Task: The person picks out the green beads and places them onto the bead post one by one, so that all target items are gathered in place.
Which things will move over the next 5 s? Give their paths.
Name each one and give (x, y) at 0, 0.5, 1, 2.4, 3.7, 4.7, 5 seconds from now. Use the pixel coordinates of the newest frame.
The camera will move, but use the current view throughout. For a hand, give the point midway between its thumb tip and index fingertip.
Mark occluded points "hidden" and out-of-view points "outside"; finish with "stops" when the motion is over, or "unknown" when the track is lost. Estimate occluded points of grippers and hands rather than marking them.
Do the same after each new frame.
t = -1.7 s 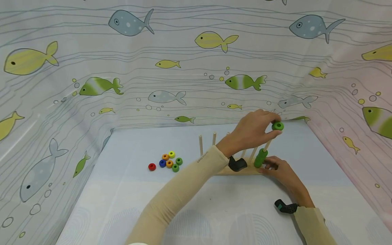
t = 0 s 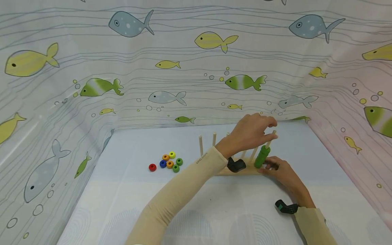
left hand: (274, 132) (257, 127) (242, 129) (201, 132) (181, 154) (172, 169) (172, 170)

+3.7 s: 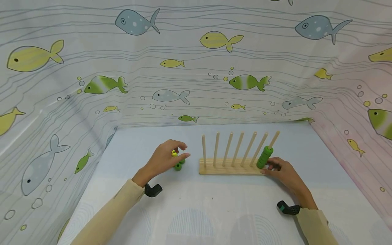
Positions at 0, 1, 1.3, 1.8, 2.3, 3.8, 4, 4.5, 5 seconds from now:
green bead: (178, 167) (178, 167) (178, 167) (179, 168) (178, 166) (176, 143) (177, 139) (181, 134) (186, 129)
left hand: (184, 153) (175, 168) (176, 169) (177, 170) (175, 169) (174, 145) (175, 142) (179, 135) (184, 131)

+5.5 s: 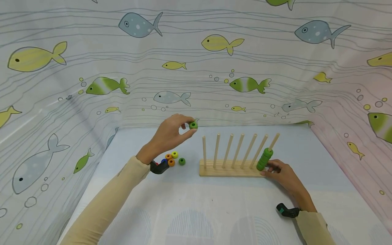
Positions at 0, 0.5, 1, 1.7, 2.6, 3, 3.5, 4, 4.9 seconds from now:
green bead: (194, 125) (201, 123) (211, 123) (227, 123) (249, 126) (260, 129) (269, 129) (274, 131) (281, 133)
left hand: (191, 128) (199, 126) (210, 125) (226, 125) (249, 129) (260, 132) (269, 131) (276, 133) (282, 134)

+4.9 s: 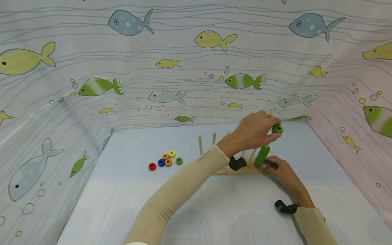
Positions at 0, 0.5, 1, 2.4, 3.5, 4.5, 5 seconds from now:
green bead: (277, 129) (276, 128) (267, 145) stops
left hand: (278, 130) (276, 130) (273, 130) (233, 123) (204, 123) (182, 143) (178, 154)

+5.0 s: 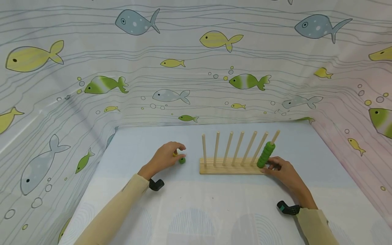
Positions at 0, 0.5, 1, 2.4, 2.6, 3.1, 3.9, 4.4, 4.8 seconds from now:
green bead: (182, 160) (182, 160) (182, 159) (180, 155) (180, 153) (180, 147) (182, 138) (185, 134) (189, 129)
left hand: (181, 153) (178, 159) (179, 161) (178, 157) (177, 156) (178, 149) (179, 140) (182, 136) (187, 131)

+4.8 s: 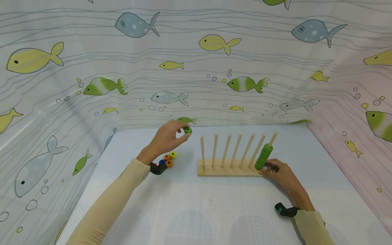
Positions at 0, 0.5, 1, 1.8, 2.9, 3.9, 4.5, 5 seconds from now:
green bead: (188, 131) (194, 125) (202, 122) (215, 120) (235, 120) (261, 125) (273, 129) (278, 131)
left hand: (186, 132) (192, 127) (200, 124) (214, 121) (234, 122) (261, 127) (274, 131) (278, 133)

